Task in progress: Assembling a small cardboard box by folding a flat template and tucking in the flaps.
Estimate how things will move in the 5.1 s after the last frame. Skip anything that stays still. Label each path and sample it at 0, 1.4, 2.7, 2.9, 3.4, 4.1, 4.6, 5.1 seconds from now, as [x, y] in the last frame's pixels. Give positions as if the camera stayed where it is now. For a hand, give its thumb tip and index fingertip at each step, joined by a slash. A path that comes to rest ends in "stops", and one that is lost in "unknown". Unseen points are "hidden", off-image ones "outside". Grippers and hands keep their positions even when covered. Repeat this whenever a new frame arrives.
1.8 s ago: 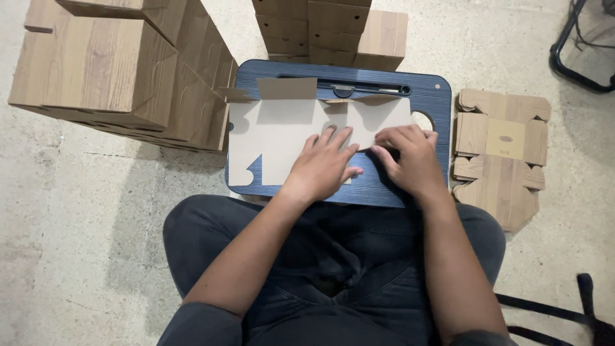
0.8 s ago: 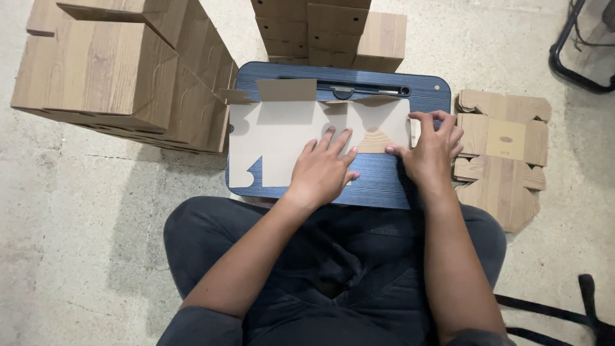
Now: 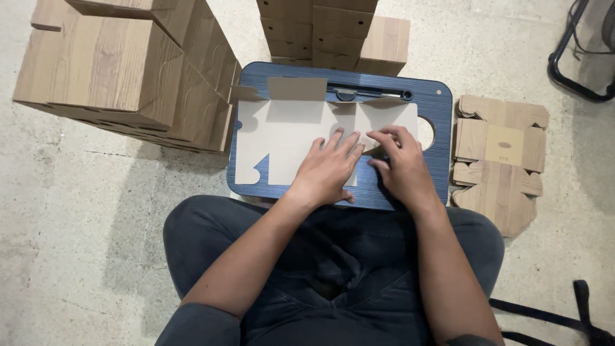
small wood-grain cardboard box: [324, 133] [335, 134] [360, 140] stops
left hand: [350, 203]/[362, 146] [339, 157]/[323, 130] [343, 197]/[351, 145] [342, 197]/[350, 146] [342, 192]/[346, 153] [345, 187]/[345, 154] [342, 184]/[347, 151] [346, 182]/[346, 158]
right hand: [371, 161]/[368, 131] [359, 156]/[382, 148] [381, 159]/[398, 140] [383, 156]/[387, 148] [382, 157]/[383, 150] [368, 190]/[363, 161] [357, 194]/[352, 166] [352, 192]/[347, 175]

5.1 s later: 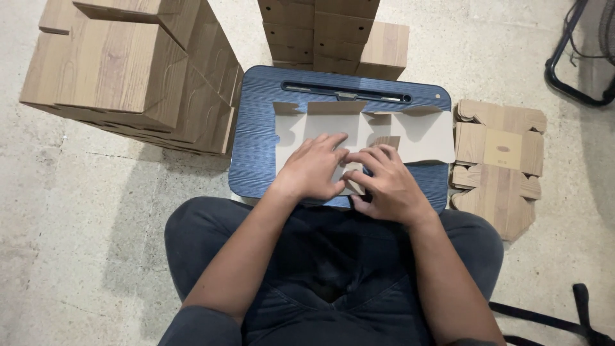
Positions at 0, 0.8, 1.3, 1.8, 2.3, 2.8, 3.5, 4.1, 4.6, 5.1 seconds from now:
small wood-grain cardboard box: [363, 142] [357, 136] [356, 136] [357, 136] [357, 138] [382, 140] [388, 140] stops
left hand: [346, 185]/[346, 160] [338, 161]/[329, 132] [319, 164]/[316, 128] [321, 168]/[318, 129] [309, 170]/[311, 127] [329, 209]/[333, 140] [318, 208]/[340, 147] [318, 168]/[312, 143] [311, 164]/[312, 167] [296, 168]/[295, 164]
right hand: [352, 194]/[347, 177] [347, 159]/[363, 128] [354, 161]/[362, 130] [336, 168]/[361, 131] [349, 166]/[360, 130] [373, 170]/[385, 139] [377, 169]/[390, 138] [378, 169]/[375, 167] [356, 172]/[374, 164] [358, 171]/[376, 163]

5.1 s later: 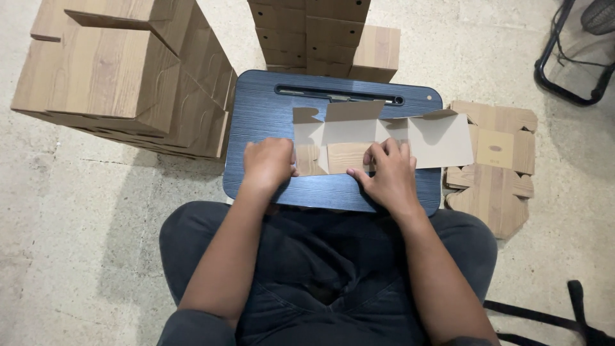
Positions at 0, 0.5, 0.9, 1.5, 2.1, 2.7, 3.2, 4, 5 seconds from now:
small wood-grain cardboard box: [380, 140] [374, 138] [379, 136] [383, 137] [384, 136] [389, 133] [388, 132] [359, 132] [326, 141]
left hand: [290, 170]/[289, 167] [306, 165]/[304, 161] [324, 163]/[323, 154] [349, 164]/[348, 156] [346, 160]/[347, 155] [352, 167]/[351, 159] [354, 165]/[348, 161] [348, 170]/[354, 166] [328, 191]/[339, 180]
right hand: [351, 172]/[369, 165] [372, 160]/[370, 150] [369, 163]/[365, 158] [371, 162]/[367, 158] [398, 166]/[393, 148] [377, 156]/[378, 155] [362, 156]/[353, 159] [402, 155]/[386, 150] [382, 130]/[376, 131]

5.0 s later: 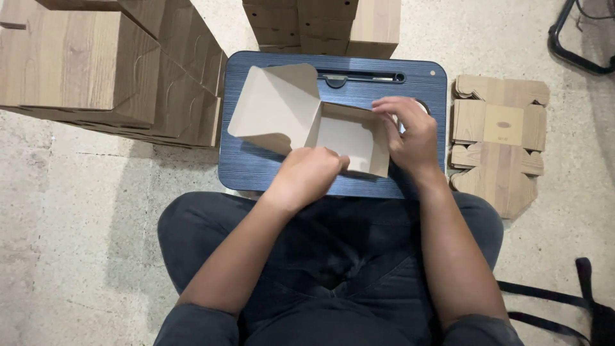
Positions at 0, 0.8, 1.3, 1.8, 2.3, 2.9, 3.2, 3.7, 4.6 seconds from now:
small wood-grain cardboard box: [322, 125] [317, 116] [319, 113] [320, 112] [317, 113] [316, 108] [319, 106] [321, 107] [327, 109]
left hand: [326, 177]/[338, 165] [326, 147]/[331, 144] [337, 151]/[340, 148] [336, 156]/[341, 149] [312, 149]/[315, 146] [293, 139]/[291, 140] [302, 139]/[299, 139] [326, 141]/[324, 143] [334, 148]/[344, 150]
right hand: [381, 111]/[373, 112] [393, 154]/[389, 153] [373, 154]/[371, 152] [358, 154]/[352, 152] [357, 158]/[356, 158] [360, 152]/[363, 152] [360, 155]/[361, 152] stops

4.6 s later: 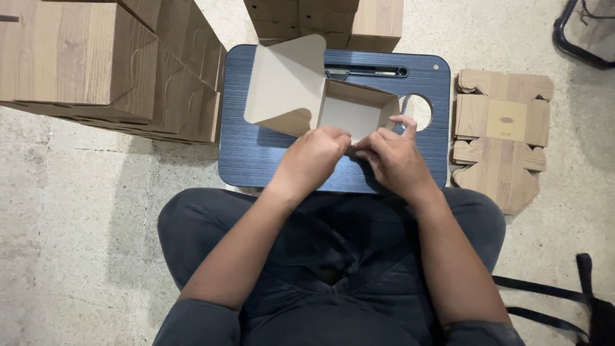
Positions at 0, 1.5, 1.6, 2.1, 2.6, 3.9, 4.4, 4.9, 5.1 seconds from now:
small wood-grain cardboard box: [329, 103] [367, 103] [378, 93] [350, 99] [345, 106] [386, 117] [407, 151] [364, 124] [371, 127]
left hand: [335, 144]/[346, 145] [298, 89]/[310, 77] [313, 96]/[316, 73] [356, 142]/[316, 61] [336, 126]/[303, 54] [375, 142]/[369, 105] [394, 167]/[397, 126] [338, 109]/[337, 91] [373, 177]/[358, 78]
right hand: [361, 151]/[360, 148] [374, 138]/[377, 140] [381, 133]/[388, 132] [388, 135]/[397, 119] [412, 128]/[422, 118] [383, 137]/[409, 136] [393, 184]/[436, 167] [359, 172]/[396, 100] [412, 123]/[380, 107]

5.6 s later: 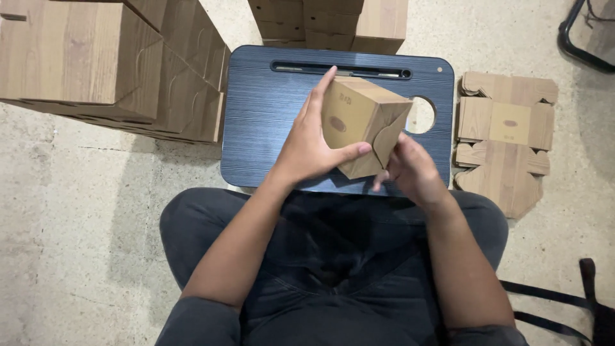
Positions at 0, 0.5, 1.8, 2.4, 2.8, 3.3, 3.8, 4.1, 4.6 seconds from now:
small wood-grain cardboard box: [364, 125] [356, 131] [371, 134] [382, 140] [380, 137] [378, 142] [377, 143] [380, 145] [383, 145]
left hand: [371, 152]/[332, 65] [357, 139]/[325, 75] [362, 127]/[340, 95] [362, 129]/[359, 96] [362, 121]/[364, 98] [356, 153]/[348, 82] [371, 153]/[356, 81] [372, 158]/[358, 87] [374, 153]/[359, 79]
right hand: [405, 141]/[372, 129] [375, 151]/[375, 126] [387, 138]/[381, 136] [427, 155]/[423, 94] [425, 160]/[418, 95] [412, 162]/[415, 101] [413, 163]/[414, 100] [415, 154]/[416, 99] [410, 153]/[418, 97]

